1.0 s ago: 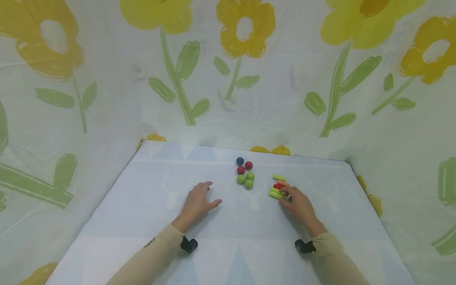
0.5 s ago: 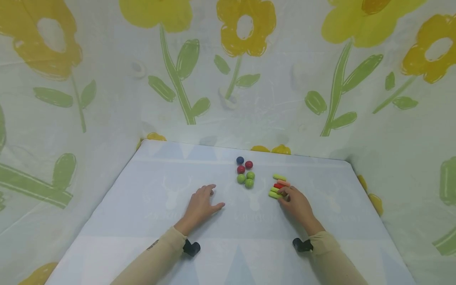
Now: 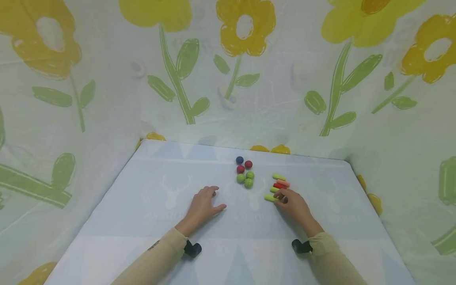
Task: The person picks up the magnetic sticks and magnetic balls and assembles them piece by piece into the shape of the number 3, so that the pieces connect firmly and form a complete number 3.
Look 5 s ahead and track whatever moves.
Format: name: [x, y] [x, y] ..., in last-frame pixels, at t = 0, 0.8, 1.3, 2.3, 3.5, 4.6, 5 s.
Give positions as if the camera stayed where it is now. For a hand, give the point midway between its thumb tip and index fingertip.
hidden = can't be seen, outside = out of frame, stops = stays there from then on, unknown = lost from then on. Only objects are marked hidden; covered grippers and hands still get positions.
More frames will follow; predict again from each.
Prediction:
yellow-green magnetic stick: [271, 199] [262, 204] [254, 207] [244, 210] stops
left hand: [220, 199] [226, 204] [230, 206] [237, 210] stops
right hand: [275, 202] [265, 207] [258, 210] [248, 212] [246, 212] [247, 184] [247, 185]

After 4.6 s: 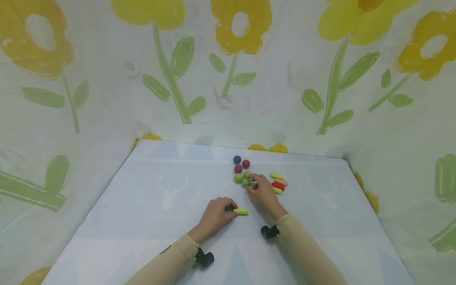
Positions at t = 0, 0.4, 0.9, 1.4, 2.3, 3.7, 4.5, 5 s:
green magnetic ball: [246, 182] [246, 182] [248, 193] [252, 203] [253, 211] stops
left hand: [236, 212] [236, 212] [236, 213] [236, 213] [236, 213] [231, 200] [230, 185] [236, 179]
right hand: [245, 184] [244, 185] [247, 195] [250, 205] [252, 213] stops

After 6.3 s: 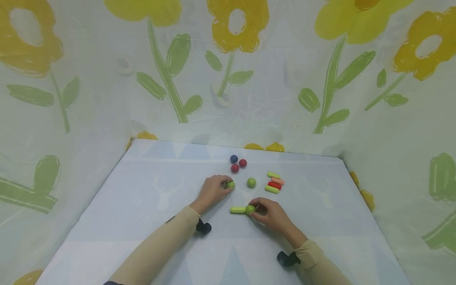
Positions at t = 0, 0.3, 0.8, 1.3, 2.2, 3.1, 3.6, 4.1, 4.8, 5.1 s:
green magnetic ball: [231, 185] [229, 189] [227, 197] [227, 204] [228, 206] hidden hidden hidden hidden hidden
left hand: [231, 186] [229, 190] [227, 198] [227, 205] [228, 207] [243, 208] [250, 209] stops
right hand: [249, 211] [249, 211] [249, 211] [250, 211] [252, 210] [252, 209] [252, 209] [256, 204] [271, 192] [271, 192]

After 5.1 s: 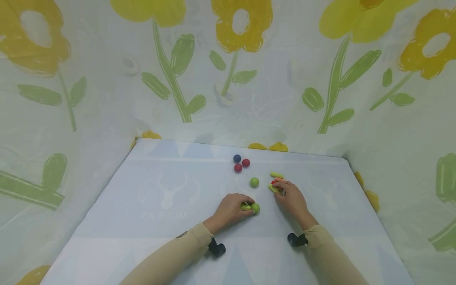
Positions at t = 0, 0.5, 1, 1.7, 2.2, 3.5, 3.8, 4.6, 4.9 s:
yellow-green magnetic stick: [274, 189] [271, 193] [267, 198] [263, 197] [258, 195] stops
right hand: [274, 192] [271, 194] [266, 199] [263, 198] [258, 195] [255, 195] [255, 195] [260, 191] [262, 186]

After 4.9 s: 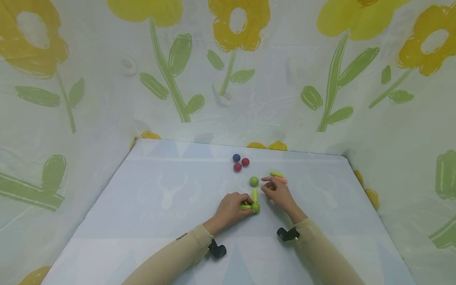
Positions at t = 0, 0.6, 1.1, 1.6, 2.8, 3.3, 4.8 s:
right hand: [261, 185] [254, 180] [254, 181] [255, 184] [254, 185] [258, 184] [273, 184]

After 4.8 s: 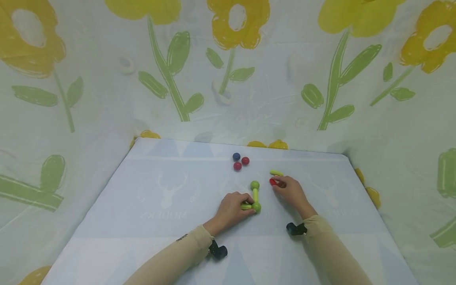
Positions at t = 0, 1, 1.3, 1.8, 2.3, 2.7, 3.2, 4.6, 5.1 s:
red magnetic stick: [273, 182] [267, 184] [267, 182] [263, 176] [258, 172] [256, 173] stops
right hand: [273, 183] [266, 185] [266, 183] [262, 176] [257, 172] [255, 174] [254, 174] [256, 171] [255, 163]

